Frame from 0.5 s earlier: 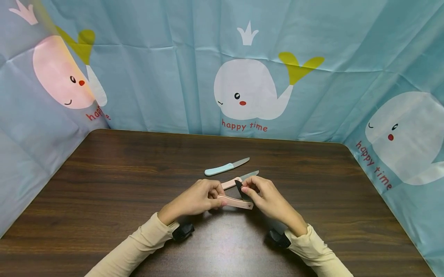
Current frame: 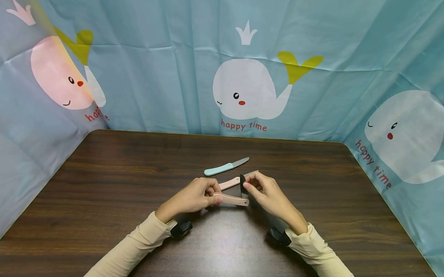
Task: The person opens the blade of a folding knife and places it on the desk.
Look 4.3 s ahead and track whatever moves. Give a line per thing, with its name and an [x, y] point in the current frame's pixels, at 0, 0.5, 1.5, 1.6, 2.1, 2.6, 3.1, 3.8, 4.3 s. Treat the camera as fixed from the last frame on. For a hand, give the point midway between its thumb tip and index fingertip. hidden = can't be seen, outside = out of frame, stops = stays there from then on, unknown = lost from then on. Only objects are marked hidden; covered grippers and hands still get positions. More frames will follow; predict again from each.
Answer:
pink folding knife: [236, 200] [236, 202] [236, 197] [236, 196] [237, 183] [236, 175] [239, 179] [242, 193] [243, 195]
left hand: [217, 201] [220, 206] [218, 198] [217, 197] [215, 184] [213, 176] [217, 187] [217, 208] [217, 207]
right hand: [240, 186] [236, 189] [249, 184] [250, 183] [256, 178] [257, 179] [260, 175] [261, 181] [262, 187]

